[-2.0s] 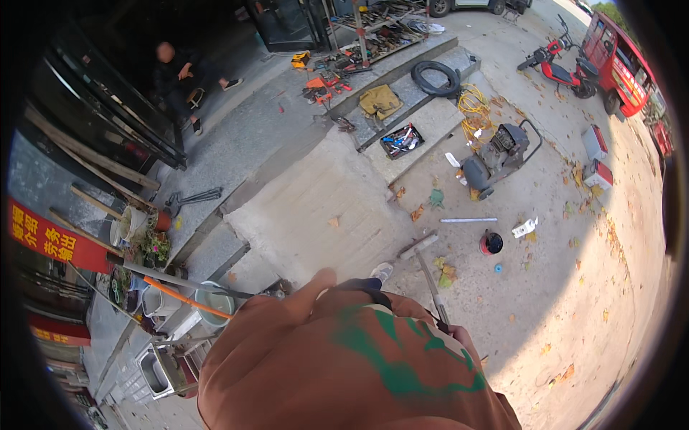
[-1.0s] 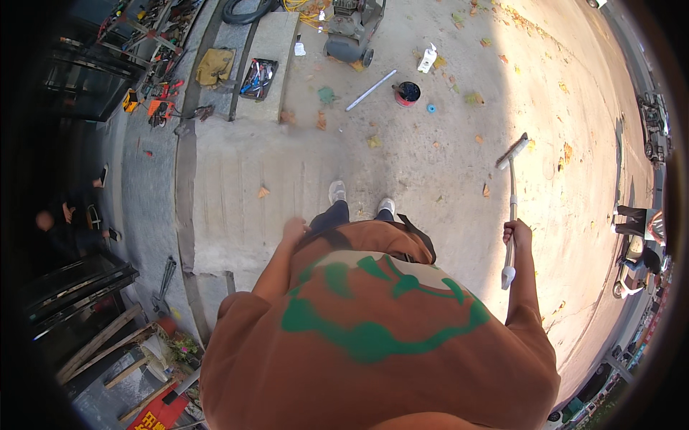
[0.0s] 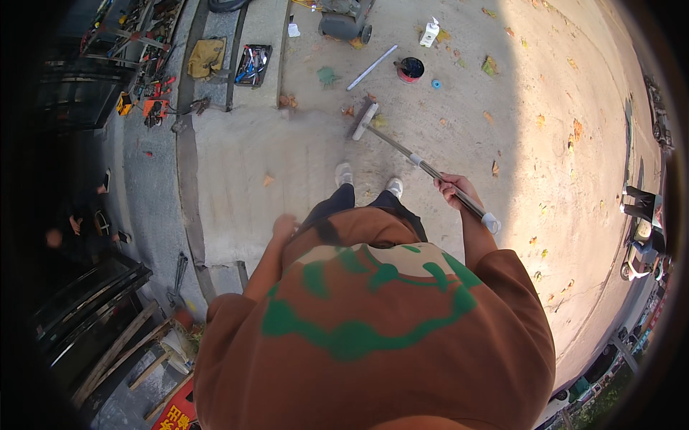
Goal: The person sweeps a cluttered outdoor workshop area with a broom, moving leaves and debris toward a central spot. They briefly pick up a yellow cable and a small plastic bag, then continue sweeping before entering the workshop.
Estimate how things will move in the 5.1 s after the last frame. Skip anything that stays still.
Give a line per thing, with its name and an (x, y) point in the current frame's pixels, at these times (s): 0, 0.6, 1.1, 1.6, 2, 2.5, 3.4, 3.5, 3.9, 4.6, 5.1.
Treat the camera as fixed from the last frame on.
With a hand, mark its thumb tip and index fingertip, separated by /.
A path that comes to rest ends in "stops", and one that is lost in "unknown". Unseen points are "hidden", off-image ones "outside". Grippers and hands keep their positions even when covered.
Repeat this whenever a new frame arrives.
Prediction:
metal-handled broom: (418, 161) (515, 221) (473, 281) (528, 200) (561, 101) (528, 46) (545, 7) outside outside outside outside
thin metal rod: hidden (327, 143) (418, 124) (392, 108) (404, 75) (442, 48) (438, 19) (439, 14) (438, 8) hidden hidden
left hand: (295, 224)/(299, 220) (328, 162)/(332, 170) (415, 138)/(412, 144) (393, 121)/(392, 128) (410, 86)/(412, 95) (453, 60)/(454, 68) (456, 31)/(454, 33) (452, 22)/(453, 26) (454, 15)/(458, 22) outside outside
right hand: (444, 175)/(440, 176) (500, 236)/(504, 237) (476, 297)/(476, 299) (541, 202)/(542, 206) (557, 119)/(557, 117) (541, 59)/(541, 59) (565, 23)/(563, 20) (554, 14)/(553, 12) outside outside outside

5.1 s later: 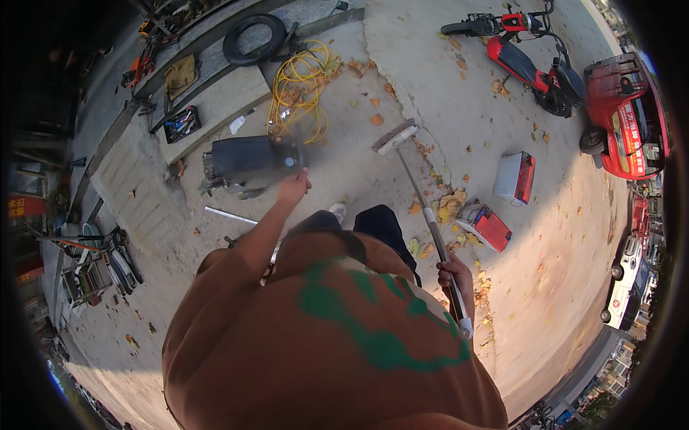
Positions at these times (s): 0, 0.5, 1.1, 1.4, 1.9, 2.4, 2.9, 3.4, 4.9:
metal-handled broom: (428, 215) (411, 64) (456, 87) (427, 62) (415, 42) (419, 63) (417, 61) (416, 60) (395, 34)
yellow air hose with tire inflator: (300, 90) (300, 90) (300, 90) (300, 90) (300, 90) (300, 90) (314, 88) (327, 89) (279, 73)
curved black rubber strip: (291, 34) (291, 34) (291, 34) (291, 34) (291, 34) (291, 34) (291, 34) (301, 47) (259, 4)
left hand: (306, 170)/(307, 189) (315, 132)/(323, 146) (303, 89)/(308, 104) (294, 56)/(291, 66) (297, 57)/(288, 65) (298, 74)/(282, 71) (296, 81)/(291, 81) (314, 79)/(311, 86) (254, 35)/(246, 37)
right hand: (445, 263)/(442, 248) (428, 78)/(427, 78) (484, 105)/(481, 105) (467, 70)/(467, 74) (469, 46)/(466, 47) (462, 58)/(467, 57) (447, 58)/(452, 58) (449, 61)/(453, 61) (439, 36)/(439, 36)

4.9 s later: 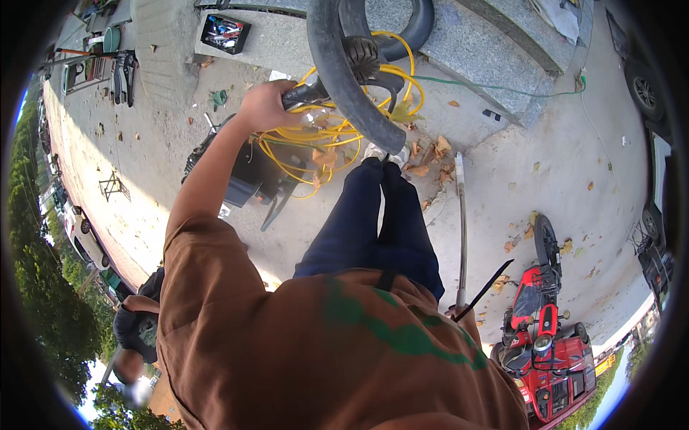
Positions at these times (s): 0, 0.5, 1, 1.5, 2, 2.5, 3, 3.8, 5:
metal-handled broom: (463, 236) (465, 223) (465, 188) (462, 172) (470, 113) (499, 108) (507, 129) (444, 91) (439, 136)
thin metal rod: hidden hidden hidden hidden (444, 86) (447, 183) (441, 250) (499, 265) (519, 281)
yellow air hose with tire inflator: (328, 124) (267, 66) (264, 42) (273, 44) (313, 204) stops
curved black rubber strip: (339, 86) (299, 10) outside outside stops
left hand: (298, 116)/(294, 91) (245, 45)/(240, 26) (244, 15)/(244, 8) (261, 21)/(257, 17) (429, 110)/(425, 114) (454, 197)/(458, 206) (452, 263)/(456, 260) (514, 268)/(520, 262) (533, 278)/(537, 271)
right hand: (452, 309)/(451, 309) (463, 323)/(465, 321) (469, 309)/(472, 309) (487, 292)/(494, 289) (552, 178)/(553, 164) (563, 150)/(564, 139) (553, 156)/(552, 146) (458, 93)/(448, 85) (461, 139)/(453, 129)

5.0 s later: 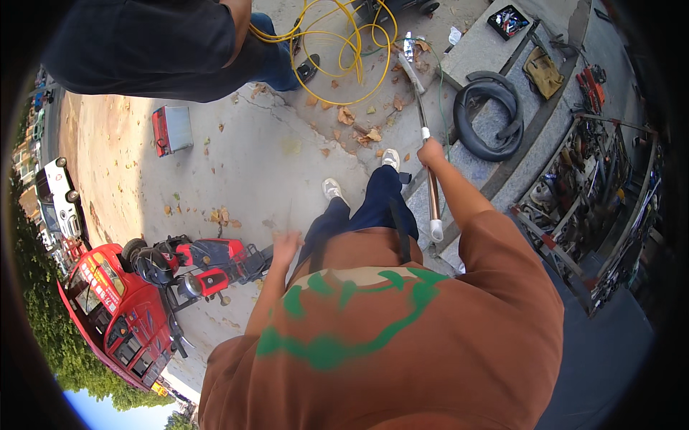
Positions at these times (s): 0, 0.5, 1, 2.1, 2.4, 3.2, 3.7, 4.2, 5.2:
metal-handled broom: (425, 132) (319, 224) (385, 177) (320, 147) (287, 177) (225, 199) (266, 236) (233, 225) (196, 228)
thin metal rod: (287, 217) (277, 226) (268, 234) (279, 233) (281, 224) (338, 275) (342, 266) hidden hidden
left hand: (296, 232)/(300, 235) (281, 241)/(285, 244) (277, 249)/(281, 253) (296, 243)/(302, 245) (292, 236)/(298, 238) (347, 275)/(356, 273) (353, 263)/(360, 259) (348, 265)/(358, 261) (257, 250)/(266, 246)
right hand: (423, 149)/(427, 145) (339, 241)/(331, 223) (389, 195)/(389, 187) (328, 154)/(328, 155) (304, 177)/(301, 172) (235, 197)/(234, 194) (264, 230)/(264, 228) (230, 223)/(232, 221) (193, 226)/(193, 223)

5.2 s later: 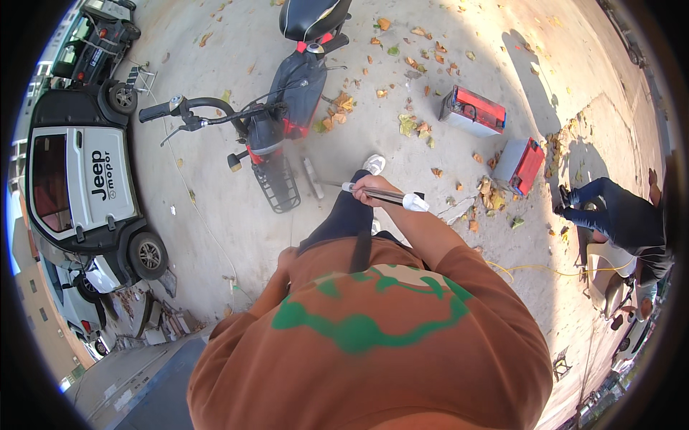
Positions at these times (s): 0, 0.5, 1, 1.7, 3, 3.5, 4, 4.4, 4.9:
metal-handled broom: (351, 188) (436, 77) (451, 199) (428, 228) (473, 221) (511, 254) (514, 272) (530, 241) (577, 226)
thin metal rod: hidden (318, 146) hidden hidden (420, 121) (456, 145) (497, 149) (513, 129) (505, 122)
left hand: (298, 247)/(300, 254) (315, 163)/(312, 171) (373, 132)/(368, 137) (360, 130)/(353, 137) (411, 136)/(407, 139) (449, 163)/(441, 165) (488, 161)/(482, 162) (509, 143)/(502, 145) (503, 138)/(497, 140)
right hand: (355, 185)/(358, 187) (432, 99)/(437, 89) (420, 257)/(430, 250) (418, 226)/(418, 227) (471, 229)/(471, 234) (506, 258)/(505, 261) (508, 284)/(507, 283) (533, 242)/(533, 245) (573, 235)/(572, 236)

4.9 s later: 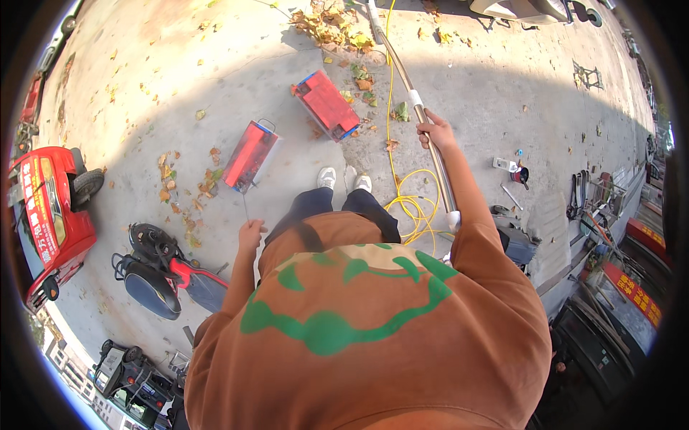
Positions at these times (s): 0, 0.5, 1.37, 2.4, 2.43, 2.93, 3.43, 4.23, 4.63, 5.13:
metal-handled broom: (416, 102) (448, 148) (451, 134) (413, 111) (411, 120) (338, 147) (386, 144) (417, 171) (413, 107) (465, 170)
thin metal rod: (245, 207) (269, 199) (314, 195) (306, 210) (304, 209) (287, 242) (286, 233) (284, 212) (280, 210) (304, 152)
left hand: (260, 220)/(263, 223) (290, 211)/(292, 213) (331, 206)/(332, 212) (326, 218)/(328, 220) (324, 217)/(327, 218) (306, 249)/(309, 249) (301, 245)/(305, 245) (297, 228)/(298, 230) (294, 225)/(297, 228) (317, 169)/(319, 172)
right hand: (419, 129)/(427, 112) (448, 151)/(449, 152) (489, 172)/(479, 155) (449, 121)/(430, 107) (444, 130)/(424, 118) (344, 158)/(344, 155) (416, 184)/(412, 159) (408, 161)/(413, 162) (420, 131)/(421, 117) (469, 199)/(468, 182)

